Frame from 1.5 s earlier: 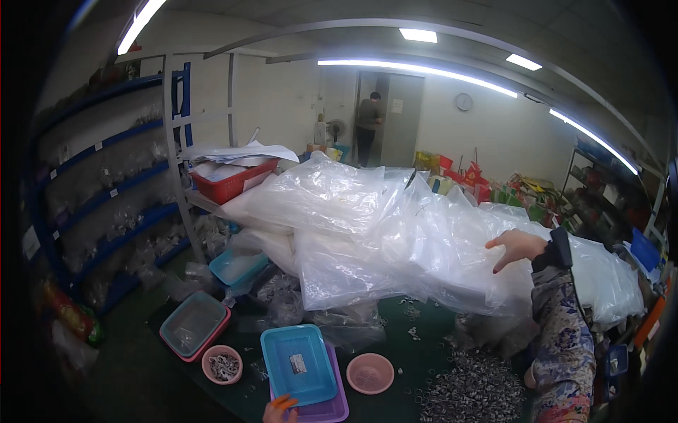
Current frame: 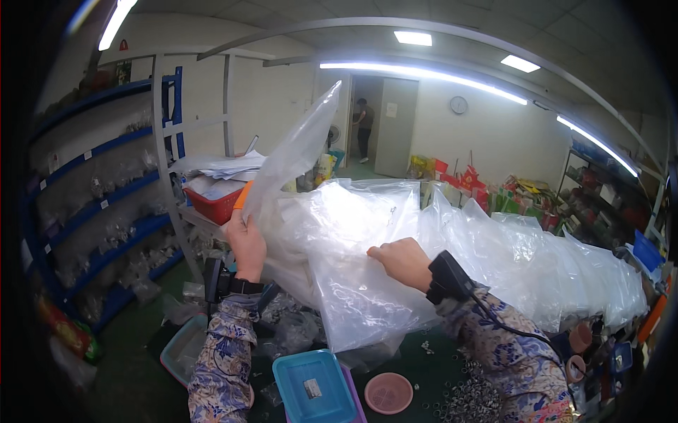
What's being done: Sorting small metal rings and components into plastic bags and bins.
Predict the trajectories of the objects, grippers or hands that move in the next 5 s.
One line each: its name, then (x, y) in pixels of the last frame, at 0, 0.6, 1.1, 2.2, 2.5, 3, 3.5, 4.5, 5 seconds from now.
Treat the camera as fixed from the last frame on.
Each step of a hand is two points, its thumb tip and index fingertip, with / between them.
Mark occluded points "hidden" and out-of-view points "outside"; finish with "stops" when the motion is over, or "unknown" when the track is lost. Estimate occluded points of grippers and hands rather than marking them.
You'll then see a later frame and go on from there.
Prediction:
large clear plastic bag: (366, 280) (365, 288) (362, 283) (356, 281) (380, 228) (554, 162) (487, 313) outside outside
bunch of crinkled clear plastic bags: (291, 157) (337, 204) (290, 156) (314, 178) (302, 173) (360, 199) (351, 230) stops
left hand: (251, 211)/(251, 197) (328, 244)/(333, 230) (263, 199)/(266, 192) (278, 212)/(285, 189) (249, 219)/(255, 198) (324, 258)/(343, 248) (415, 422)/(392, 386) outside outside
right hand: (383, 258)/(380, 256) (389, 321)/(372, 285) (369, 250)/(363, 235) (408, 340)/(396, 289) (402, 221)/(390, 219) (593, 142)/(581, 127) (427, 408)/(429, 378) (516, 393)/(509, 395) outside

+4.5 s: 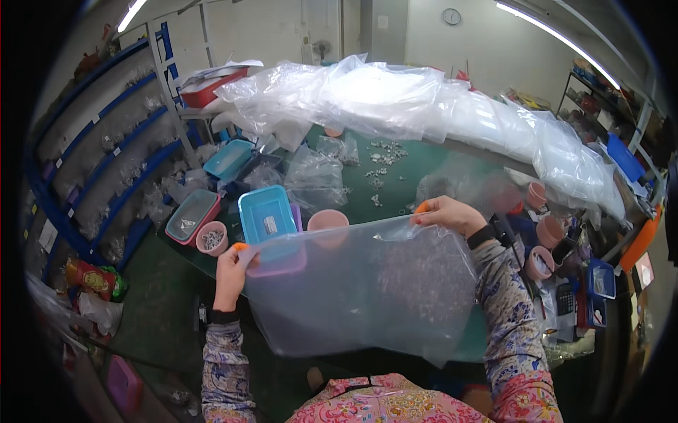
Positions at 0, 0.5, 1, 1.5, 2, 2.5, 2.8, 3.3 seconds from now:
large clear plastic bag: (360, 291) (288, 294) (284, 232) (344, 265) (371, 251) (396, 245) (383, 235) (441, 288)
left hand: (255, 252)/(256, 252) (250, 257)/(251, 260) (241, 243)/(250, 248) (300, 252)/(293, 230) (353, 299)/(356, 294) (366, 293)/(362, 275) (274, 246)/(273, 241) (350, 295)/(311, 239)
right hand: (417, 215)/(415, 220) (334, 245)/(344, 237) (268, 292)/(276, 245) (386, 275)/(383, 265) (373, 294)/(352, 297) (375, 266)/(351, 284) (412, 249)/(401, 257) (425, 225)/(429, 212)

